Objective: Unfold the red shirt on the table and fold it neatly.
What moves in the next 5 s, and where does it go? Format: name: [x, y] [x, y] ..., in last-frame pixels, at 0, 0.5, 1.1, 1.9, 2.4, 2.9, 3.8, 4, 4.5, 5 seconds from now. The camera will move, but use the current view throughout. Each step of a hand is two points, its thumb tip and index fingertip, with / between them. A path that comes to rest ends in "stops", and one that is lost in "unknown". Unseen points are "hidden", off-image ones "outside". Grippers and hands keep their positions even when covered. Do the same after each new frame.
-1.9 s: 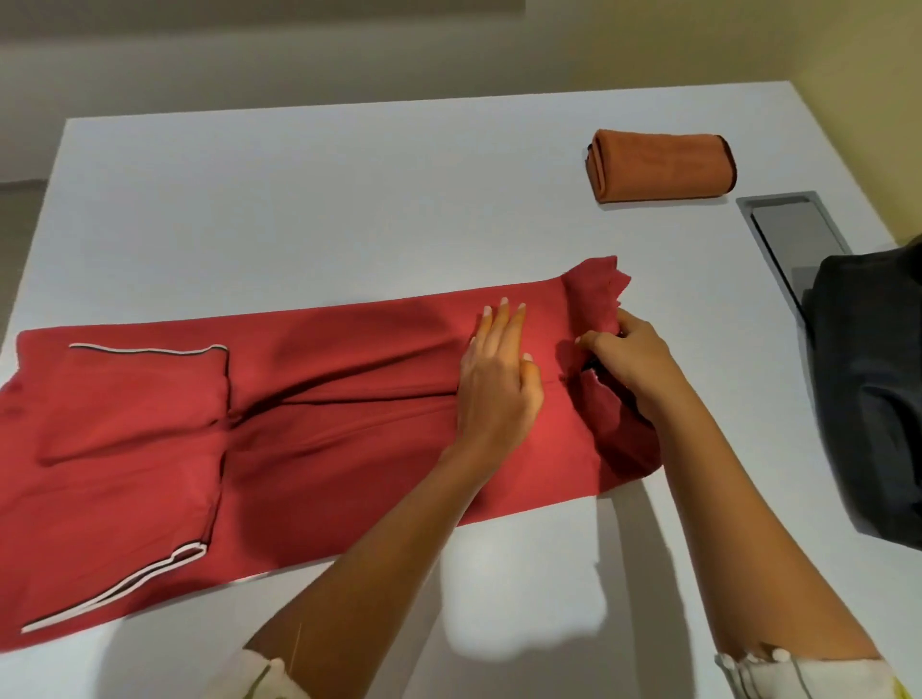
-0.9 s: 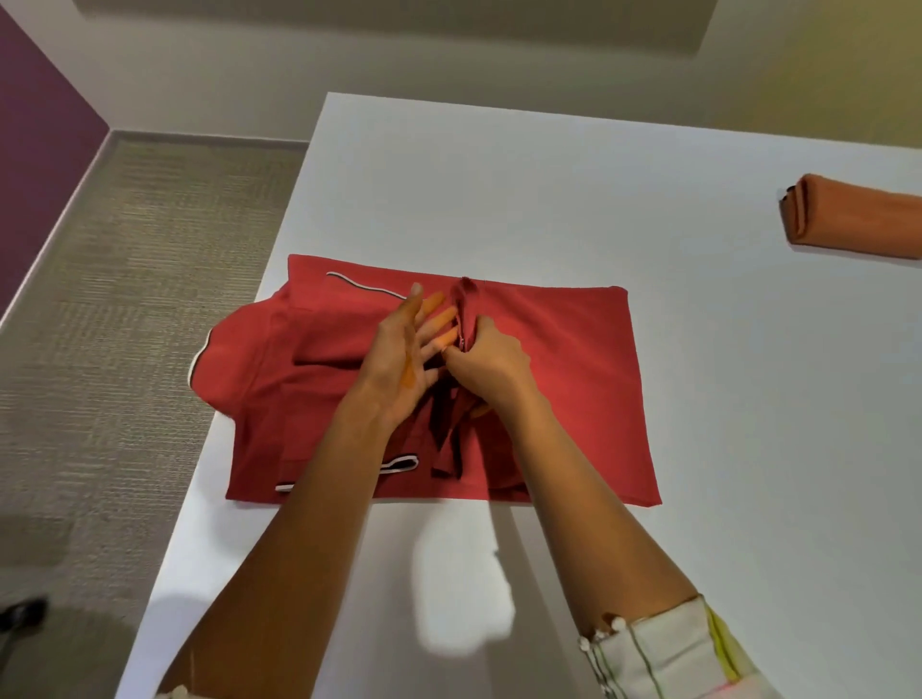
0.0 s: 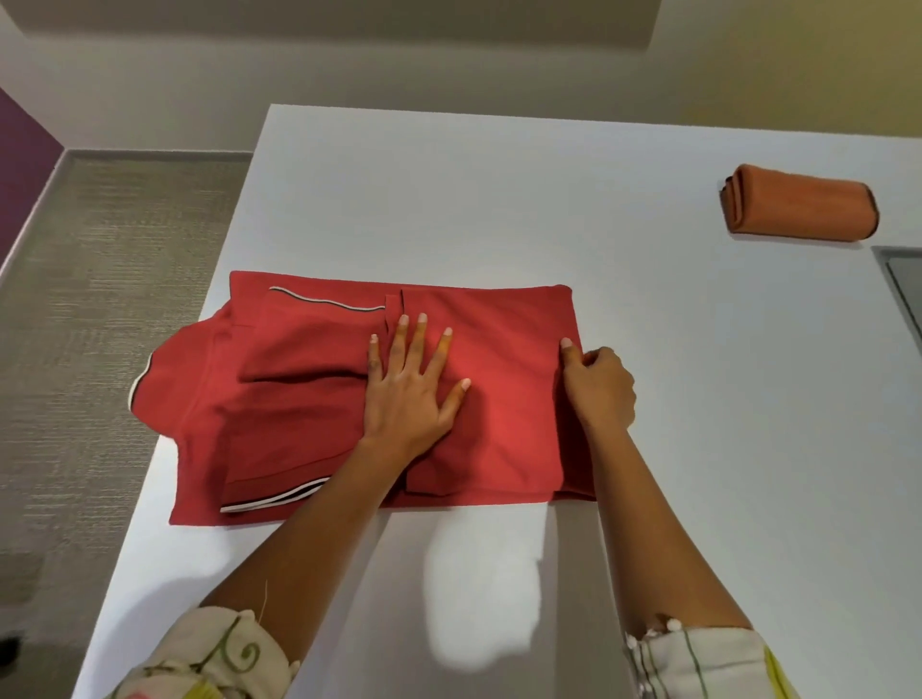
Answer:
red polo shirt: [375, 396] [380, 398] [465, 395] [401, 393] [404, 391] [419, 385] [422, 402] [421, 401] [436, 217] [420, 317]
left hand: [463, 382]/[445, 331] [475, 380]/[454, 328] [539, 373]/[508, 328] [317, 384]/[330, 366] [304, 410]/[265, 348] [374, 419]/[350, 354] [345, 349]/[314, 342] [339, 348]/[328, 348] [309, 174]/[316, 175] [325, 381]/[332, 377]
right hand: [571, 341]/[581, 367] [575, 343]/[576, 345] [652, 314]/[646, 324] [335, 330]/[327, 327] [340, 357]/[356, 310] [386, 344]/[403, 298] [454, 348]/[475, 328] [461, 341]/[465, 329] [510, 200]/[509, 172] [491, 388]/[489, 375]

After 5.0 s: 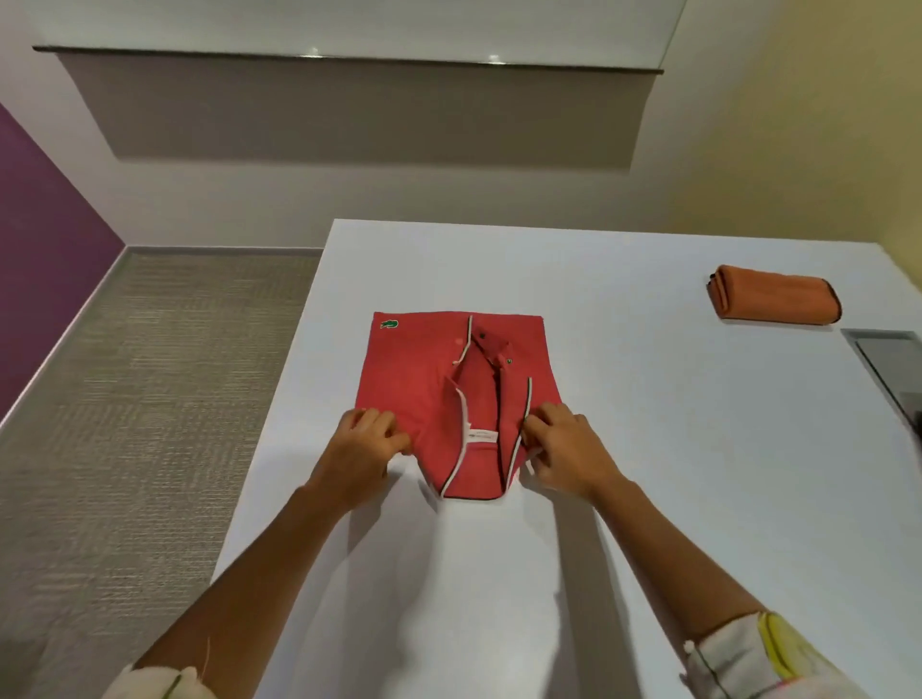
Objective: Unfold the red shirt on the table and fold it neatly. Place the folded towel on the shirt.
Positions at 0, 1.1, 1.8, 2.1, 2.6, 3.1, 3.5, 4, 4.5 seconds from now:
red polo shirt: [455, 392] [461, 390] [454, 390] [425, 381] stops
folded orange towel: [774, 295] [774, 295] [774, 295] [774, 295] [774, 295] [774, 295] [766, 299] [750, 327] [702, 331]
left hand: [391, 446]/[398, 443] [420, 388]/[421, 405] [494, 436]/[476, 443] [566, 388]/[553, 373] [697, 326]/[681, 293] [732, 301]/[702, 285] [753, 280]/[705, 283] [727, 297]/[690, 313] [678, 310]/[646, 316]
right hand: [535, 452]/[532, 440] [473, 420]/[473, 402] [510, 434]/[499, 421] [584, 396]/[576, 373] [760, 348]/[755, 320] [811, 318]/[833, 295] [805, 298]/[839, 291] [809, 328]/[817, 345] [769, 342]/[760, 342]

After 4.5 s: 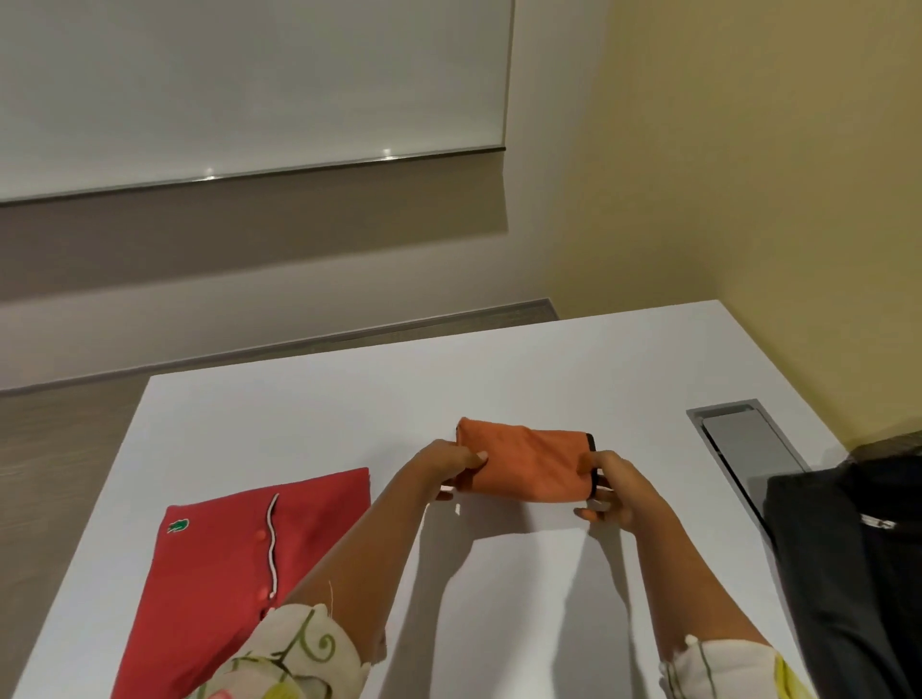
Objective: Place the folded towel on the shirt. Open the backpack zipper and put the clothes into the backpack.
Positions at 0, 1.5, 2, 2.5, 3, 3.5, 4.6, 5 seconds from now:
red polo shirt: [238, 576] [238, 576] [278, 623] [193, 698] [196, 654] stops
folded orange towel: [526, 461] [275, 564] [267, 578] [211, 630] [176, 654] [174, 642] stops
black backpack: [857, 576] [857, 576] [857, 576] [857, 576] [857, 576] [857, 576] outside outside
left hand: [486, 454]/[466, 455] [161, 590]/[134, 595] [156, 609]/[128, 606] [74, 687]/[42, 673] outside/[9, 666] outside/[194, 651] outside outside
right hand: [582, 476]/[579, 471] [292, 563]/[363, 530] [268, 581]/[324, 556] [201, 644]/[270, 606] outside/[208, 627] outside/[348, 673] outside outside

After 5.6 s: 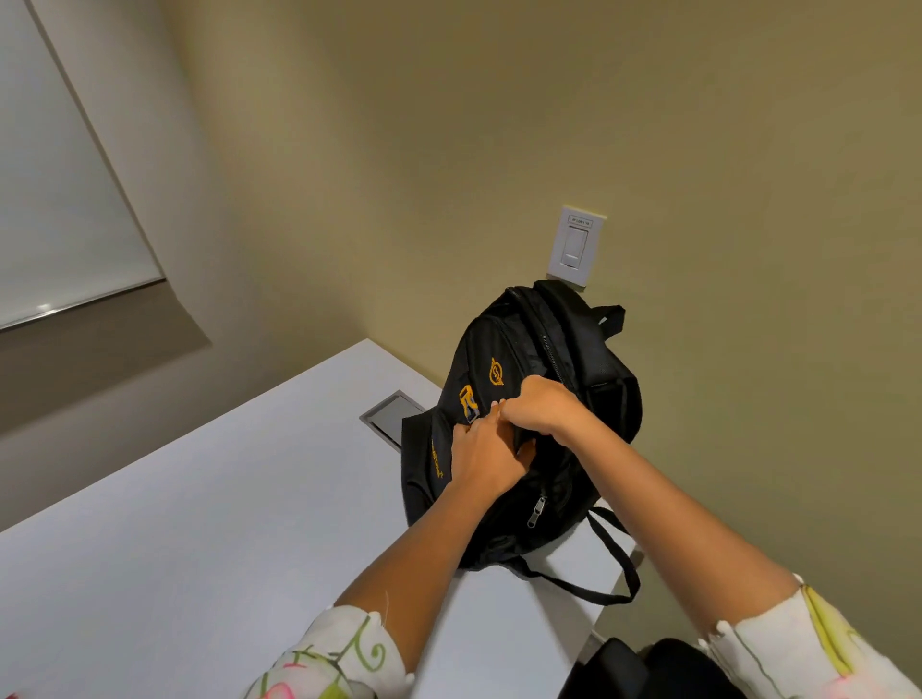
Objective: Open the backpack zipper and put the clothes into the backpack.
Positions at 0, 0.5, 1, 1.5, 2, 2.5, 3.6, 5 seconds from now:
black backpack: [511, 425] [465, 484] [399, 558] [256, 646] [198, 599] [212, 542] [213, 532] [186, 567]
left hand: [531, 438]/[511, 418] [425, 467]/[423, 458] [318, 552]/[331, 533] [163, 689]/[188, 630] [212, 655]/[199, 581] [203, 530]/[208, 513] [188, 508]/[198, 488] [290, 540]/[334, 499]
right hand: [508, 406]/[525, 412] [482, 357]/[485, 359] [464, 478]/[479, 475] [346, 552]/[368, 531] [275, 539]/[301, 504] [331, 482]/[322, 476] [288, 476]/[289, 483] [321, 553]/[323, 561]

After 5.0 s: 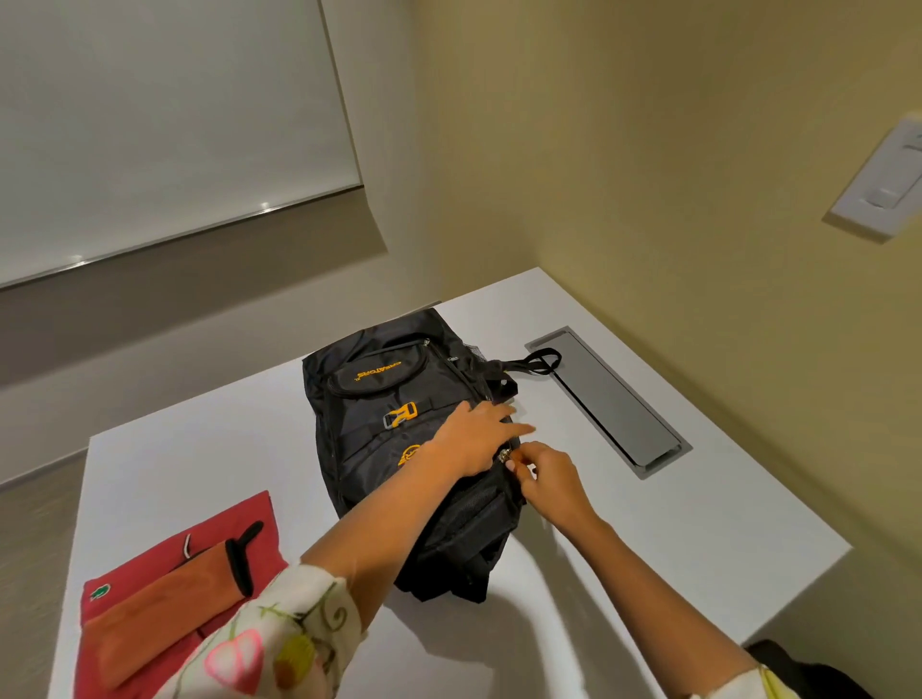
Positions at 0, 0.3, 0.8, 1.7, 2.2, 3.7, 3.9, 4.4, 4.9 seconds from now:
left hand: [485, 443]/[527, 417] [489, 435]/[511, 434] [486, 432]/[500, 438] [484, 427]/[506, 427] [498, 483]/[490, 508] [391, 552]/[393, 559] [372, 551]/[372, 555] [345, 558]/[345, 568] [321, 529]/[328, 533]
right hand: [512, 462]/[512, 469] [507, 467]/[507, 460] [502, 479]/[504, 474] [494, 483]/[499, 497] [501, 506]/[488, 504] [421, 529]/[414, 522] [423, 524]/[417, 520] [377, 547]/[382, 527] [370, 521]/[378, 517]

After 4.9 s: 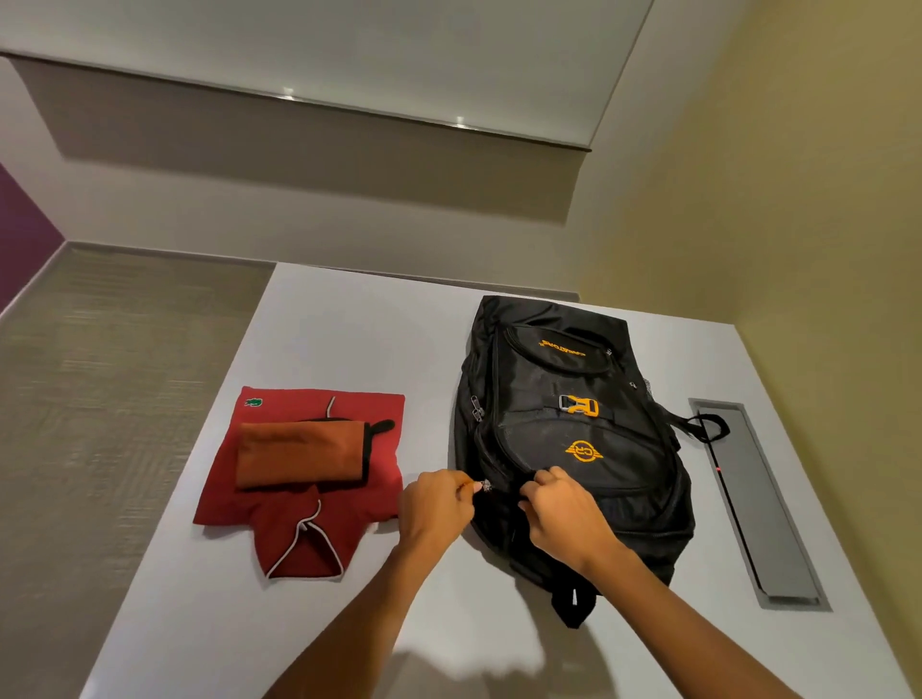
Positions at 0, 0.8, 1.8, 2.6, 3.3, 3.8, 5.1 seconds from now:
red polo shirt: [300, 493] [300, 493] [311, 486] [306, 485] [352, 504] [496, 497] [714, 645]
folded orange towel: [303, 453] [303, 453] [305, 450] [308, 447] [350, 454] [530, 451] [743, 568]
black backpack: [572, 435] [577, 447] [580, 447] [580, 447] [580, 447] [580, 447] [544, 442]
left hand: [470, 475]/[468, 478] [437, 418]/[434, 423] [256, 449]/[199, 441] [266, 436]/[266, 441] [348, 429]/[318, 422] [532, 527]/[534, 436] [568, 580]/[577, 557]
right hand: [526, 499]/[529, 497] [524, 504]/[528, 510] [341, 436]/[379, 455] [343, 441]/[353, 440] [353, 422]/[400, 421] [488, 432]/[552, 437] [703, 584]/[738, 566]

